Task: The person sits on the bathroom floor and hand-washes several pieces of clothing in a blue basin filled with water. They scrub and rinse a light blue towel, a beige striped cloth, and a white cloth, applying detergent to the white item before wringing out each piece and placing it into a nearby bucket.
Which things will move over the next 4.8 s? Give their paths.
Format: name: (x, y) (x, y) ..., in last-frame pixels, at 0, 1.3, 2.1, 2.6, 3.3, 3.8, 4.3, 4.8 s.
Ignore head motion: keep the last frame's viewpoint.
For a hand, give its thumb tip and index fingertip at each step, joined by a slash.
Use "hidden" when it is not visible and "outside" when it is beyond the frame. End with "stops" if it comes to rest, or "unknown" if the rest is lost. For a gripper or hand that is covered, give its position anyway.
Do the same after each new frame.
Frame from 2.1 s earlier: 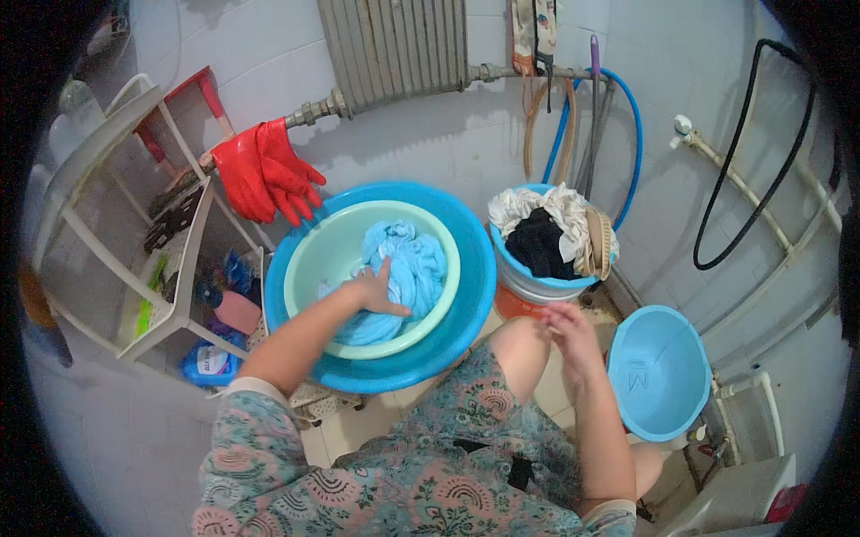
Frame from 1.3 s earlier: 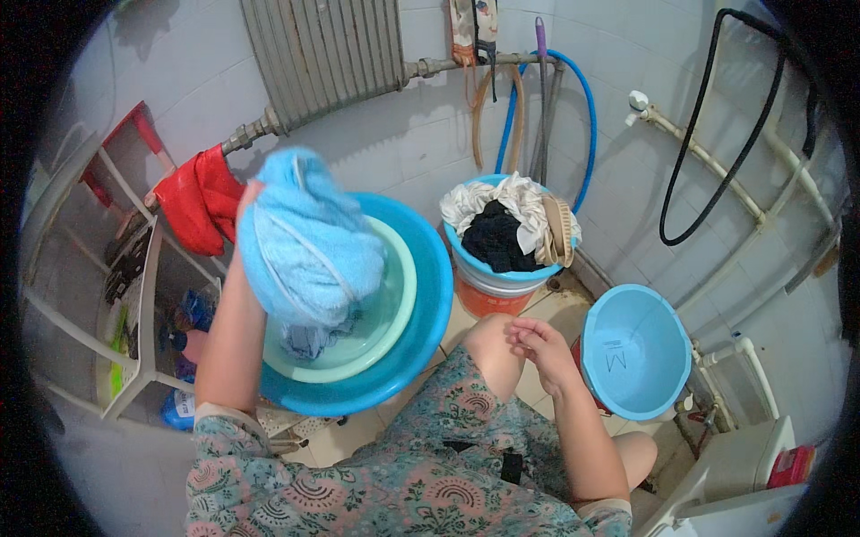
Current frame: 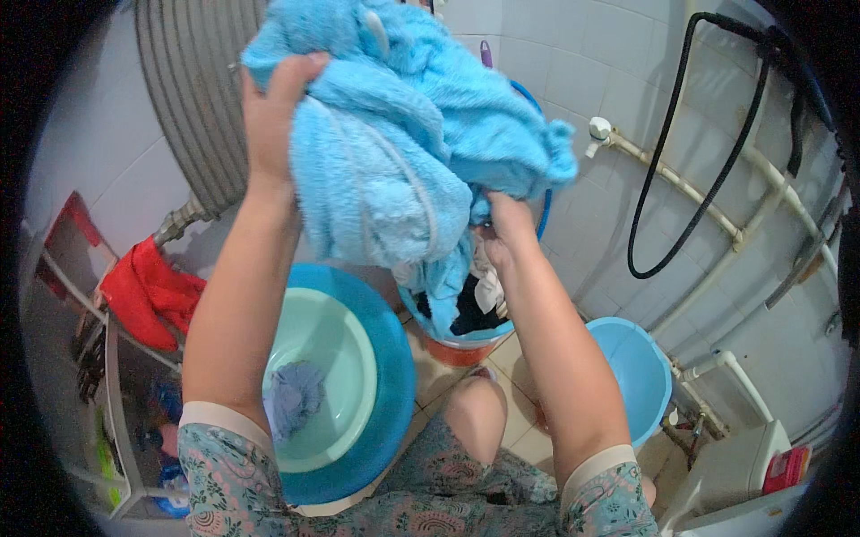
fluffy light blue towel: (396, 141) (437, 258) stops
thin lavender-blue garment: (296, 396) (292, 395) (535, 347) (625, 398) (649, 386) stops
left hand: (310, 62)/(310, 50) (292, 420)/(283, 369) (516, 324)/(511, 280) (614, 362)/(604, 341) (627, 361)/(629, 364) (623, 354)/(634, 365) (620, 359)/(618, 354) (614, 346)/(614, 348)
right hand: (486, 176)/(486, 176) (486, 337)/(481, 328) (565, 382)/(546, 357) (645, 392)/(639, 388) (641, 384)/(638, 378) (662, 389)/(641, 371) (669, 388)/(664, 382) (629, 389)/(629, 382)

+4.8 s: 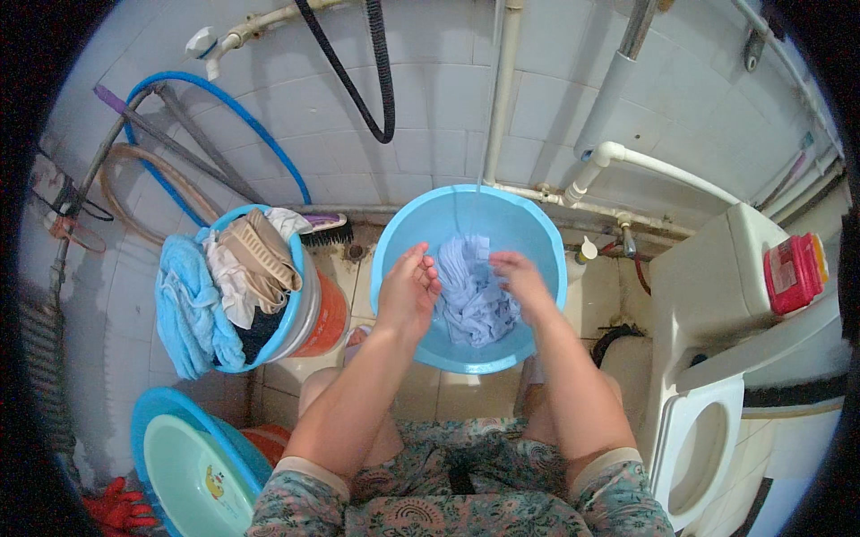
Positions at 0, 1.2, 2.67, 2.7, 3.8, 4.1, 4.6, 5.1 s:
thin lavender-blue garment: (474, 295) (485, 306) (476, 299) (479, 303) (450, 275) (455, 278) (475, 262) (482, 267)
left hand: (418, 248)/(424, 246) (496, 290)/(494, 267) (485, 272)/(486, 250) (492, 280)/(493, 258) (372, 210)/(396, 210) (374, 212)/(400, 214) (415, 204)/(440, 199) (442, 201)/(452, 197)
right hand: (495, 268)/(492, 258) (504, 267)/(508, 265) (497, 266)/(496, 256) (497, 266)/(497, 256) (505, 263)/(515, 232) (529, 265)/(525, 254) (540, 225)/(529, 220) (540, 228)/(533, 225)

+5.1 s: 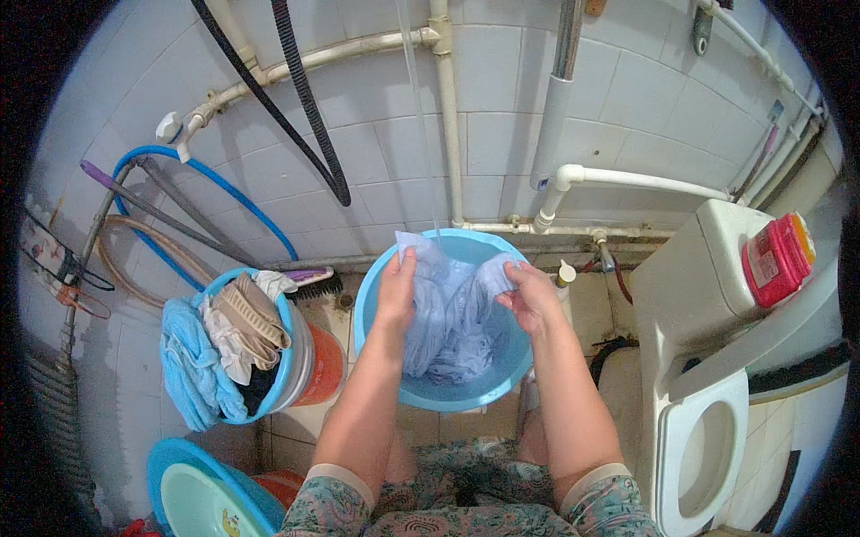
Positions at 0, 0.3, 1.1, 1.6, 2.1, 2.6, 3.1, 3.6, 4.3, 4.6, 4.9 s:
thin lavender-blue garment: (449, 311) (458, 317) (432, 313) (431, 300) (438, 326) (384, 167) (443, 314) (449, 312) (411, 257) (443, 332) (452, 323)
left hand: (409, 251)/(420, 245) (445, 260)/(456, 253) (393, 265)/(413, 253) (404, 261)/(415, 241) (416, 282)/(413, 271) outside (448, 358)/(448, 327) (451, 356)/(444, 337) (370, 144)/(376, 144) (460, 357)/(457, 324) (462, 355)/(472, 323)
right hand: (506, 264)/(499, 262) (484, 261)/(470, 264) (469, 267)/(468, 269) (476, 270)/(473, 260) (503, 265)/(500, 259) (501, 272)/(497, 261) (512, 270)/(506, 260) (505, 273)/(498, 262) (533, 269)/(527, 258) (521, 275)/(515, 265) (514, 281)/(507, 272)

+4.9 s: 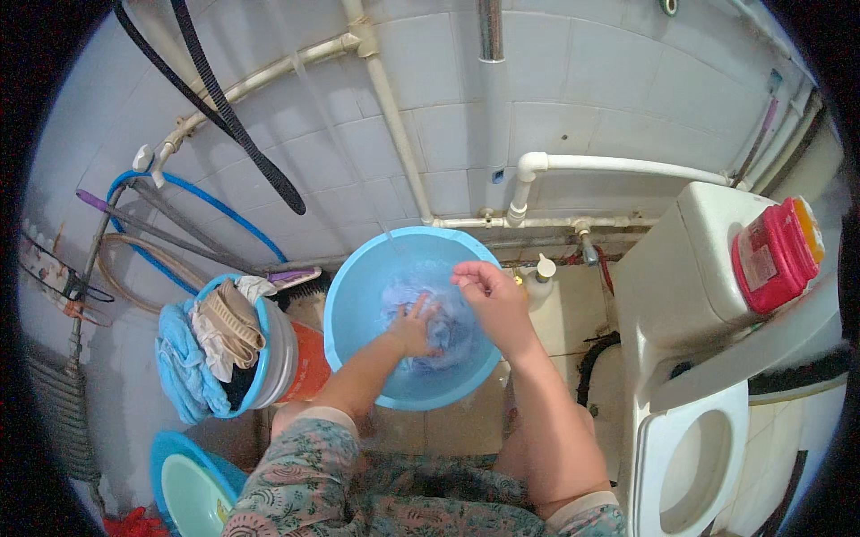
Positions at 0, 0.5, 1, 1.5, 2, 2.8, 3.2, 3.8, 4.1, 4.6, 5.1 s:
thin lavender-blue garment: (429, 320) (421, 342) (331, 253) (434, 328) (434, 336) (375, 289) (417, 317) (410, 332) (391, 324) (407, 325) (381, 309)
left hand: (440, 352)/(450, 319) (410, 327)/(404, 312) (250, 175)/(261, 159) (436, 364)/(456, 340) (414, 341)/(406, 329) (344, 227)/(360, 238) (446, 365)/(462, 342) (397, 315)/(400, 317) (409, 335)/(402, 299) (406, 339)/(390, 294) (347, 278)/(364, 271)
right hand: (462, 281)/(458, 271) (446, 293)/(447, 275) (427, 282)/(425, 268) (440, 294)/(441, 281) (468, 284)/(468, 275) (454, 290)/(455, 278) (455, 295)/(459, 282) (441, 308)/(445, 292) (381, 343)/(400, 292) (412, 296)/(417, 289) (432, 268)/(418, 266)

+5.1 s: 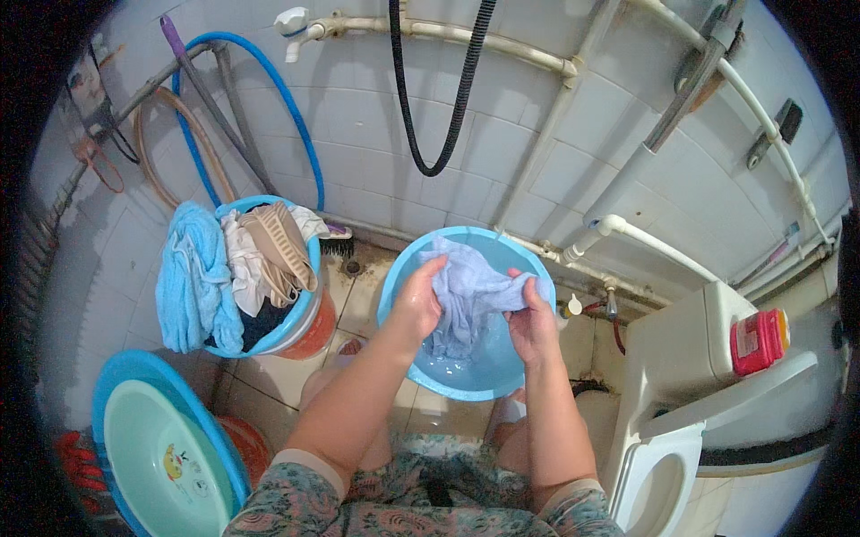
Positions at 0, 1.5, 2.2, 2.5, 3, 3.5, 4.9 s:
thin lavender-blue garment: (466, 295) (474, 302) (461, 306) (471, 297) (473, 309) (480, 295) (487, 276)
left hand: (445, 255)/(457, 255) (492, 240)/(510, 245) (501, 250)/(487, 232) (490, 242)/(484, 233) (483, 243)/(491, 265) (470, 241)/(497, 238) (387, 208)/(403, 183)
right hand: (534, 276)/(513, 269) (521, 246)/(502, 240) (514, 245)/(490, 239) (522, 246)/(497, 242) (517, 260)/(511, 254) (470, 282)/(494, 260) (590, 271)/(579, 264)

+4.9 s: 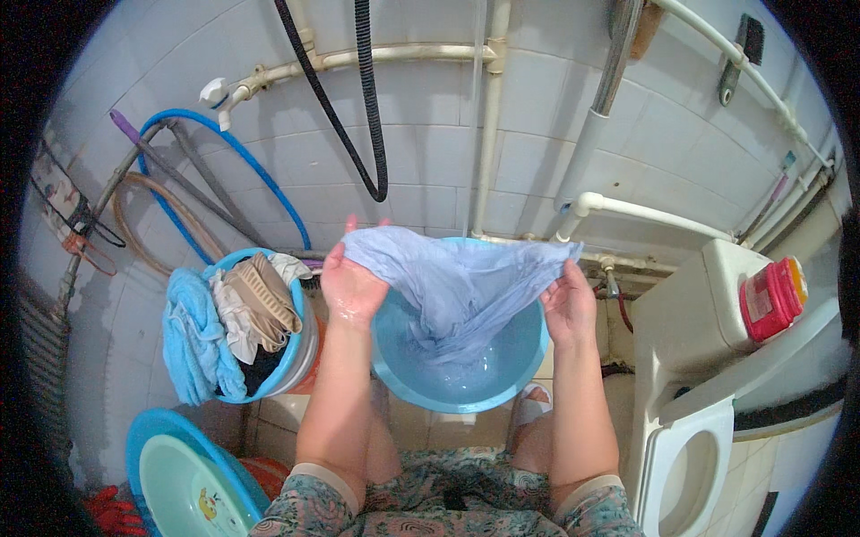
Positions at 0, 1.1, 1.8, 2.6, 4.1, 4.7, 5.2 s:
thin lavender-blue garment: (457, 289) (488, 292) (511, 288) (442, 300) (472, 333) (461, 290) (460, 319)
left hand: (344, 243)/(358, 214) (406, 250)/(418, 243) (447, 249)/(455, 239) (344, 244)/(361, 232) (478, 293)/(490, 306) (402, 237)/(405, 227) (450, 263)/(456, 255)
right hand: (570, 259)/(557, 254) (610, 261)/(600, 253) (636, 267)/(622, 250) (507, 268)/(490, 269) (519, 285)/(502, 279) (528, 253)/(517, 252) (458, 292)/(473, 249)

